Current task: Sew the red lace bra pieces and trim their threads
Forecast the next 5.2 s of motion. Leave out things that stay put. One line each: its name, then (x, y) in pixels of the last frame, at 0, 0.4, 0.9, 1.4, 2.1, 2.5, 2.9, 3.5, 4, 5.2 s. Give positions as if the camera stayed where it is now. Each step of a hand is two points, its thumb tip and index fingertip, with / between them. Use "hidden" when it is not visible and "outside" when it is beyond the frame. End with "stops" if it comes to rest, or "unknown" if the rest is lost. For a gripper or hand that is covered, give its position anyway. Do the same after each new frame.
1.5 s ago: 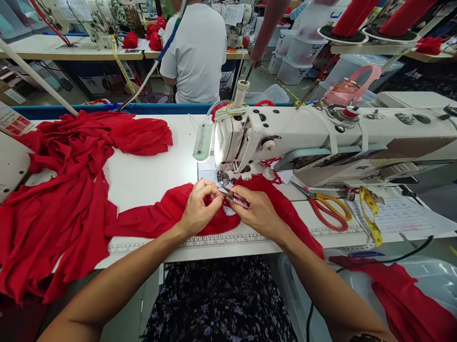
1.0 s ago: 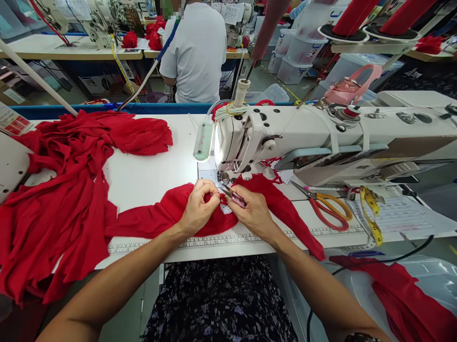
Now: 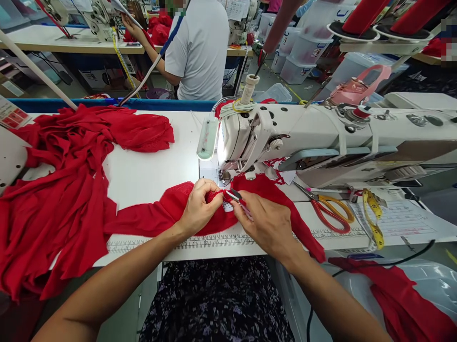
small pink-handled thread snips: (235, 198) (230, 198) (229, 198) (228, 198) (228, 198) (228, 198) (228, 199) (237, 200) (236, 194) (242, 228)
red lace bra piece: (218, 214) (217, 215) (218, 216) (218, 215) (219, 216) (220, 216) (219, 216) (218, 214) (219, 215) (227, 220)
left hand: (221, 193)/(220, 197) (221, 194)/(220, 197) (220, 195)/(220, 199) (220, 195)/(220, 199) (218, 196)/(219, 199) (218, 195)/(219, 199) (218, 195)/(219, 198) (218, 194)/(218, 199) (219, 194)/(220, 198) (224, 211)/(231, 215)
right hand: (235, 202)/(237, 195) (233, 204)/(238, 205) (242, 205)/(240, 209) (244, 206)/(241, 213) (246, 207)/(241, 216) (246, 207)/(241, 216) (245, 206)/(241, 212) (233, 202)/(239, 200) (229, 198)/(232, 201) (249, 221)/(233, 216)

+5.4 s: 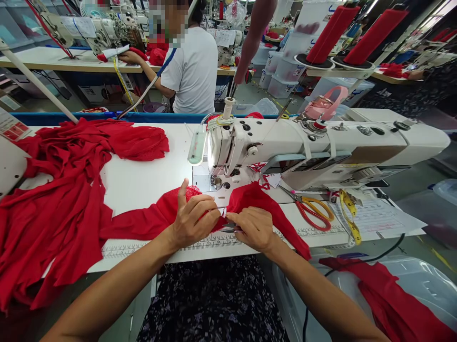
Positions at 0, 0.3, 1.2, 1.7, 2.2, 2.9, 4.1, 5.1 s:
small pink-handled thread snips: (231, 226) (231, 205) (226, 198) (229, 196) (223, 204) (220, 202) (227, 199) (228, 196)
left hand: (214, 213)/(221, 215) (217, 204)/(218, 207) (216, 196)/(213, 204) stops
right hand: (237, 220)/(224, 216) (225, 207)/(224, 204) (218, 202)/(222, 205) (220, 200)/(223, 196) (225, 208)/(231, 208) (236, 210)/(230, 209) (223, 202)/(227, 208) (221, 198)/(225, 204)

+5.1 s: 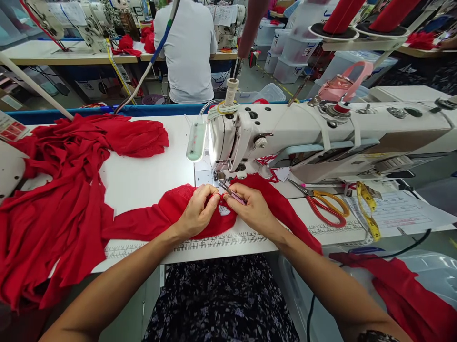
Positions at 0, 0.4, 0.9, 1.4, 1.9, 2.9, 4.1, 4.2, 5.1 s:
small pink-handled thread snips: (232, 193) (231, 201) (227, 201) (223, 201) (236, 196) (226, 199) (231, 194) (230, 194) (225, 199)
right hand: (224, 195)/(230, 202) (230, 205)/(233, 199) (232, 205)/(238, 209) (242, 209)/(235, 214) (228, 198)/(231, 196) (228, 203)/(236, 207) (226, 198)/(224, 195) (225, 197)/(226, 200) (228, 203)/(237, 209)

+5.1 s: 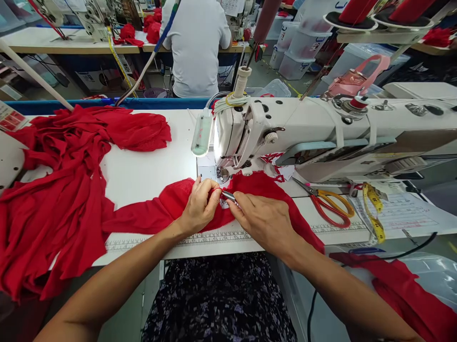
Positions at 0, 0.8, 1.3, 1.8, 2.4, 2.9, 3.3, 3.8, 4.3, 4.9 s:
small pink-handled thread snips: (229, 197) (231, 199) (237, 188) (235, 190) (234, 190) (236, 192) (230, 198) (226, 197) (234, 195) (239, 191)
right hand: (232, 201)/(241, 206) (234, 201)/(242, 206) (227, 192)/(234, 199) (227, 193)/(232, 199) (226, 192)/(228, 196) (229, 195)/(230, 193) (233, 203)/(243, 209) (244, 204)/(241, 210) (234, 198)/(240, 199) (231, 193)/(232, 197)

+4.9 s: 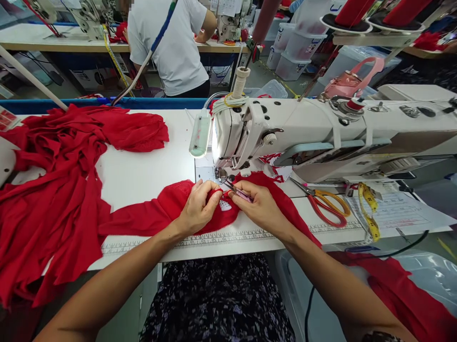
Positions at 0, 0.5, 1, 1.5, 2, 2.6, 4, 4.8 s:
small pink-handled thread snips: (238, 192) (259, 172) (263, 174) (263, 174) (263, 174) (262, 167) (241, 196) (232, 204)
left hand: (219, 192)/(220, 197) (221, 199)/(218, 189) (226, 207)/(222, 196) (222, 201)/(220, 194) (223, 200)/(217, 192) (225, 198)/(215, 191) stops
right hand: (230, 194)/(230, 198) (251, 177)/(257, 171) (235, 203)/(223, 199) (236, 203)/(237, 205) (231, 195)/(230, 203) (264, 173)/(263, 170) (233, 197)/(240, 206) (234, 209)/(244, 213)

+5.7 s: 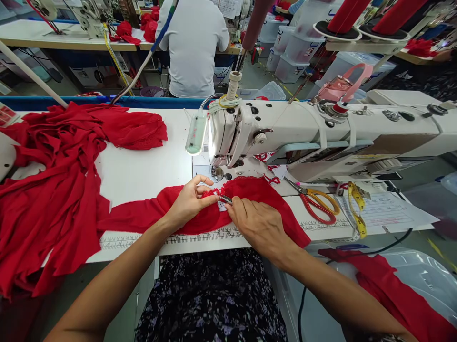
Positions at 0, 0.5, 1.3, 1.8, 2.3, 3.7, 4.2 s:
small pink-handled thread snips: (226, 199) (228, 198) (226, 201) (240, 195) (240, 195) (251, 223) (248, 187)
red lace bra piece: (215, 213) (215, 212) (215, 213) (218, 213) (217, 213) (215, 208) (195, 230)
left hand: (222, 196)/(212, 186) (222, 196)/(212, 187) (222, 197)/(212, 187) (225, 200)/(216, 189) (226, 201)/(218, 191) (215, 191)/(213, 185) (201, 192)/(195, 185)
right hand: (229, 206)/(237, 208) (229, 204)/(238, 206) (229, 207)/(238, 210) (231, 201)/(235, 191) (229, 195)/(238, 204) (239, 227)/(239, 228) (249, 189)/(252, 180)

